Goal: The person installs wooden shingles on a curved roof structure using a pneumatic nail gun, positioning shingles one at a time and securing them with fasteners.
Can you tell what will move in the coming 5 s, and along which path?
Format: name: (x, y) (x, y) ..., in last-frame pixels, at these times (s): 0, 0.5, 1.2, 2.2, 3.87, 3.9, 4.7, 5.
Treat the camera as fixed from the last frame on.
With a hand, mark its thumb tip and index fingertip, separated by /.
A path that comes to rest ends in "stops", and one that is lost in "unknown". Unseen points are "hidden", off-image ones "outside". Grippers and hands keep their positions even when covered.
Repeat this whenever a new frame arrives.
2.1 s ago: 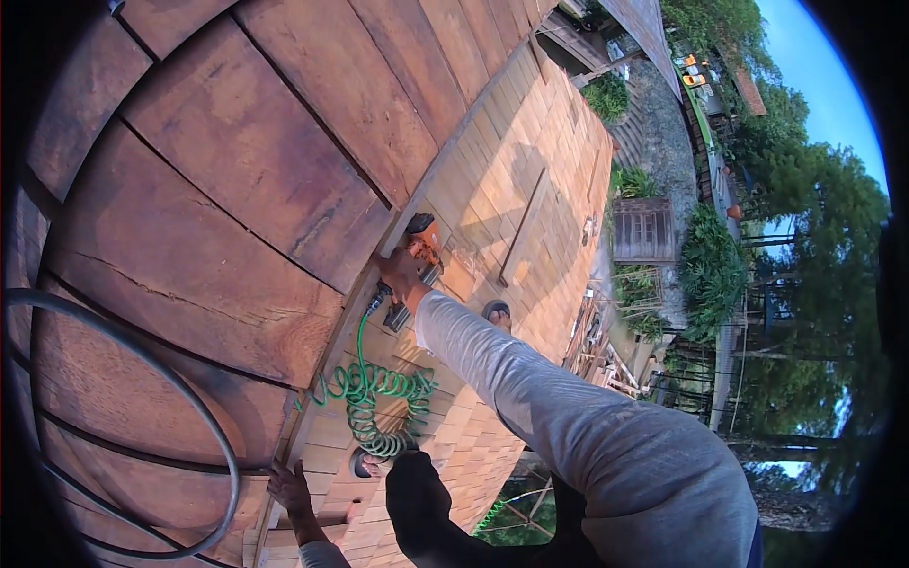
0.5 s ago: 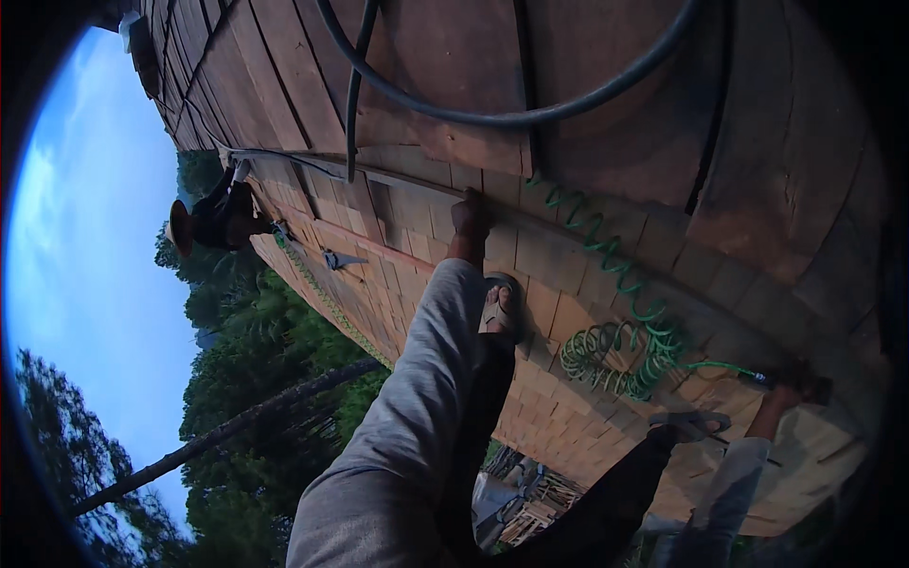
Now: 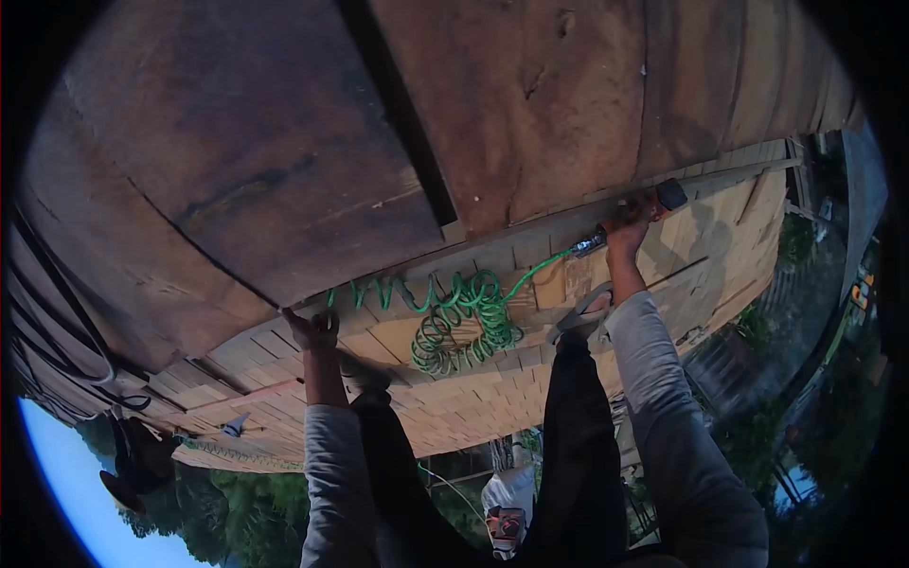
orange pneumatic nail gun: (643, 209) (627, 196) (673, 221) (635, 188) (622, 183) (627, 183) stops
green coiled air hose: (463, 321) (468, 322) (492, 317) (470, 317) (456, 319) (461, 316) (469, 316) (471, 315)
long thin wooden batten: (525, 230) (533, 207) (581, 220) (519, 185) (497, 187) (509, 181) stops
left hand: (277, 302)/(304, 302) (293, 281)/(296, 276) (343, 275)/(355, 271) (269, 272)/(282, 266) (300, 272)/(312, 262) (296, 272)/(310, 261) (292, 262)/(303, 257) (292, 264)/(303, 259)
right hand: (640, 194)/(631, 189) (600, 202)/(613, 190) (651, 201)/(657, 206) (588, 154)/(607, 171) (604, 155)/(623, 160) (606, 155)/(634, 161) (589, 156)/(599, 172) (590, 152)/(600, 171)

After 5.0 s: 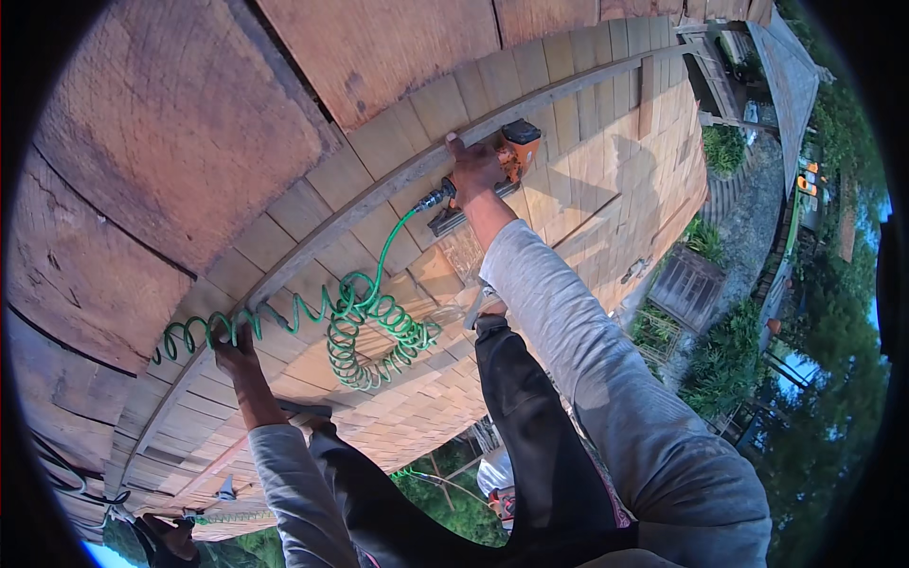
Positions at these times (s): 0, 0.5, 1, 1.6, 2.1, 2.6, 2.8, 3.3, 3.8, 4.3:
orange pneumatic nail gun: (506, 156) (507, 154) (513, 153) (503, 162) (512, 157) (531, 154) (519, 154) (520, 153) (478, 201) (503, 165)
green coiled air hose: (369, 332) (383, 318) (392, 317) (384, 325) (392, 322) (404, 311) (399, 316) (400, 316) (367, 337) (398, 329)
long thin wooden batten: (376, 195) (349, 212) (358, 215) (353, 223) (361, 222) (378, 212) (359, 218) (373, 205) (388, 193) (403, 180)
left hand: (208, 327)/(218, 319) (181, 359)/(203, 355) (190, 357)/(202, 360) (187, 366)/(199, 360) (187, 378)/(192, 369) (188, 373)/(195, 368) (190, 375)/(199, 374) (199, 370)/(208, 374) (197, 382)/(202, 381) (387, 215)/(364, 182)
right hand: (446, 135)/(468, 150) (461, 145)/(480, 122) (486, 168)/(490, 125) (474, 153)/(468, 136) (487, 138)/(485, 140) (505, 148)/(502, 138) (492, 143)/(490, 137) (501, 133)/(501, 128) (483, 135)/(487, 135) (446, 142)/(463, 155)

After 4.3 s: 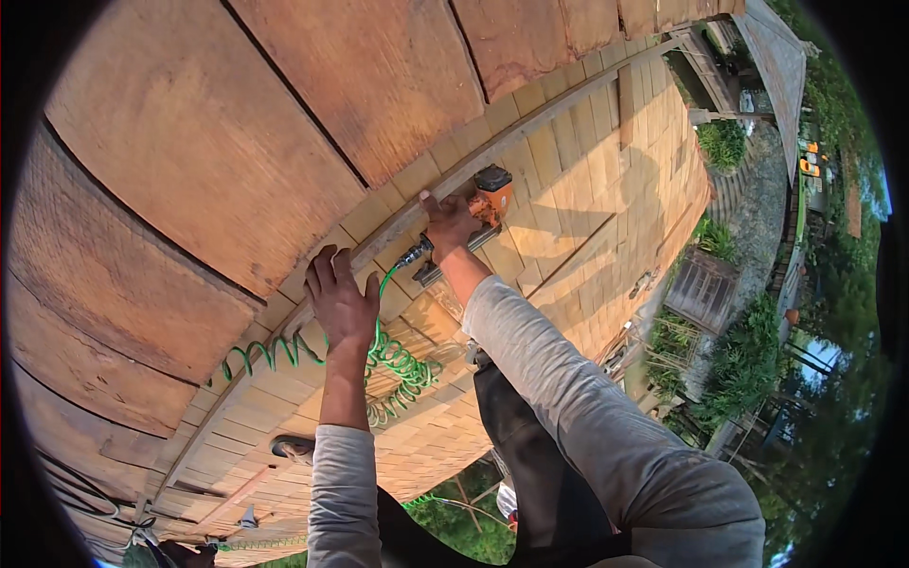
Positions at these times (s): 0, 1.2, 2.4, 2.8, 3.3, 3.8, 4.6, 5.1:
orange pneumatic nail gun: (480, 207) (656, 183) (643, 144) (551, 247) (307, 412) (301, 409) (452, 380) (688, 303)
green coiled air hose: (395, 372) (544, 274) (525, 252) (489, 336) (384, 399) (420, 390) (418, 436) (562, 302)
long thin wooden batten: (389, 230) (381, 250) stops
left hand: (369, 275)/(343, 249) (367, 257)/(365, 219) (374, 256)/(371, 217) (390, 247)/(390, 198) (207, 473)/(203, 471) (221, 475)/(222, 461) (300, 352)/(313, 364) (474, 303)/(474, 318)
right hand: (422, 192)/(441, 202) (651, 183)/(655, 183) (631, 139)/(633, 141) (544, 277)/(548, 263) (334, 408)/(299, 394) (316, 418)/(299, 400) (440, 407)/(444, 388) (685, 299)/(683, 300)

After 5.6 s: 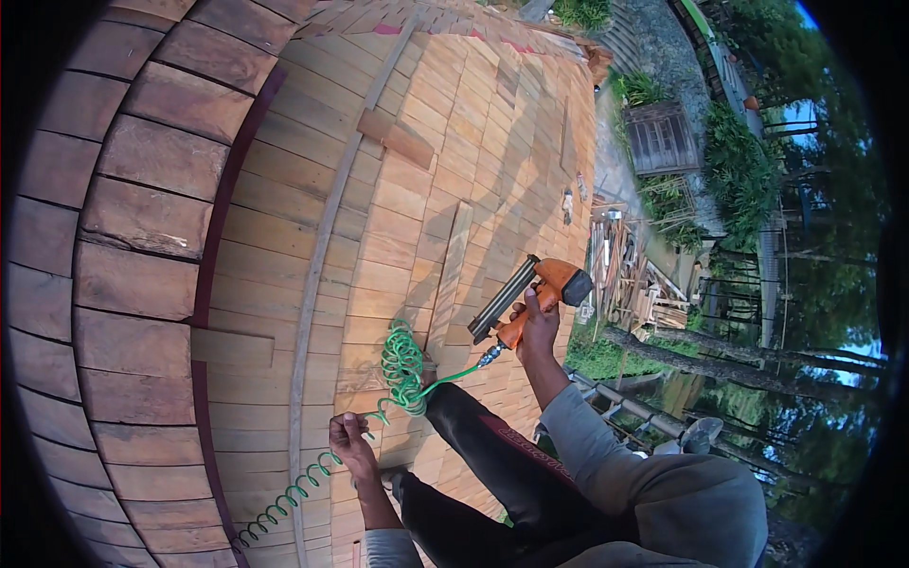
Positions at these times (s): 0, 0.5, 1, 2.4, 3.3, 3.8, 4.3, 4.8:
orange pneumatic nail gun: (540, 294) (481, 370) (415, 339) (444, 196) (448, 151) (442, 155) (436, 162) (369, 393)
green coiled air hose: (402, 369) (379, 419) (371, 390) (394, 319) (386, 319) (393, 332) (382, 333) (374, 456)
long thin wooden batten: (308, 310) (308, 310) (289, 365) (292, 288) (291, 295) (282, 313) (282, 323) (268, 406)
left hand: (348, 414)/(357, 421) (305, 428)/(317, 424) (285, 391)/(299, 383) (267, 406)/(275, 402) (269, 408)/(280, 399) (274, 408)/(283, 400) (271, 397)/(280, 387) (268, 441)/(277, 426)
right hand: (529, 291)/(536, 290) (467, 375)/(478, 359) (412, 356)/(416, 342) (434, 204)/(439, 200) (438, 152)/(440, 152) (435, 155)/(434, 157) (421, 173)/(426, 168) (373, 415)/(370, 396)

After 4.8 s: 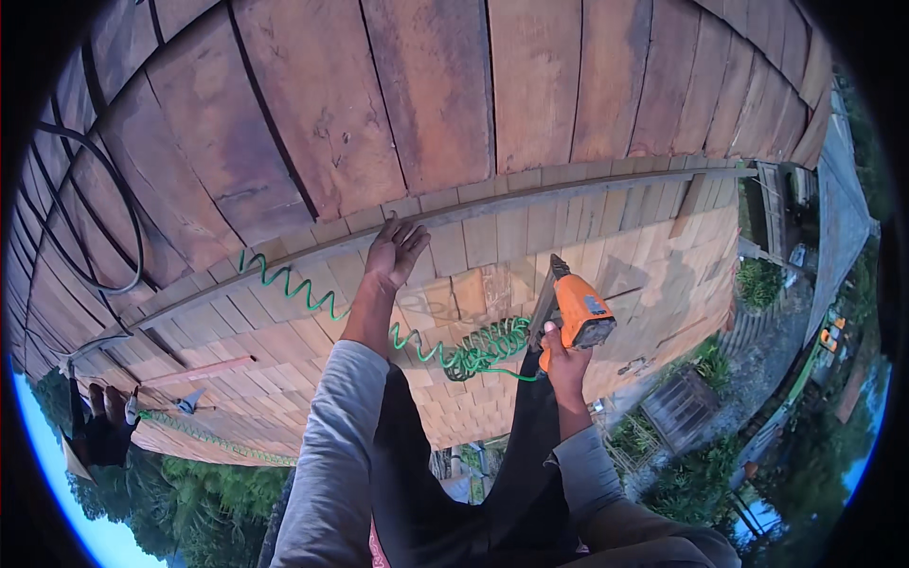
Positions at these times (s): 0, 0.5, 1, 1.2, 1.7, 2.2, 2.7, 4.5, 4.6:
orange pneumatic nail gun: (572, 311) (355, 379) (347, 348) (383, 355) (342, 382) (223, 400) (259, 408) (186, 400) (185, 401)
green coiled air hose: (484, 349) (310, 390) (334, 387) (354, 384) (328, 401) (235, 400) (279, 394) (190, 395) (191, 398)
long thin wooden batten: (483, 206) (507, 187) (507, 187) (507, 187) (507, 187) (507, 187) (507, 187) (181, 314) (185, 311)
left hand: (390, 215)/(404, 217) (240, 400)/(251, 399) (304, 459)/(315, 455) (308, 475)/(320, 470) (247, 463)/(256, 462) (186, 439)/(194, 438) (145, 369)/(158, 368) (143, 327)/(147, 330) (141, 324)/(148, 331)
right hand: (550, 326)/(563, 312) (367, 397)/(346, 351) (383, 359)/(336, 325) (416, 367)/(372, 333) (365, 403)/(329, 363) (241, 418)/(215, 384) (270, 420)/(256, 393) (194, 415)/(182, 389) (192, 416)/(183, 390)

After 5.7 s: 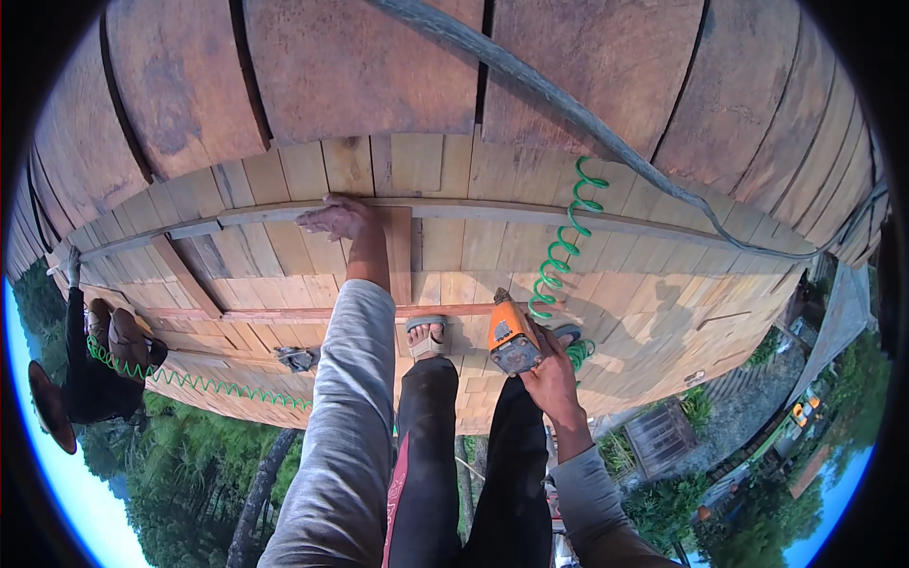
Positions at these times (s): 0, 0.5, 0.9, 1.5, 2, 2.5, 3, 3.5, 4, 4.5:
orange pneumatic nail gun: (513, 335) (506, 334) (471, 336) (465, 331) (434, 340) (412, 338) (403, 338) (405, 337) (397, 333) (503, 347)
green coiled air hose: (572, 345) (569, 347) (551, 346) (548, 343) (552, 346) (550, 345) (545, 348) (545, 349) (548, 358) (598, 376)
long thin wooden batten: (639, 226) (635, 225) (622, 218) (616, 219) (619, 220) (620, 221) (621, 222) (627, 221) (626, 223) (667, 226)
left hand: (320, 193)/(296, 221) (340, 203)/(307, 211) (320, 190)/(291, 212) (316, 195)/(289, 222) (309, 181)/(289, 220) unknown
right hand: (523, 362)/(528, 315) (519, 360)/(524, 316) (491, 359)/(492, 313) (485, 351)/(483, 308) (456, 362)/(445, 322) (422, 341)/(410, 312) (416, 344)/(407, 315) (416, 344)/(408, 315) (388, 342)/(386, 309) (500, 373)/(520, 332)

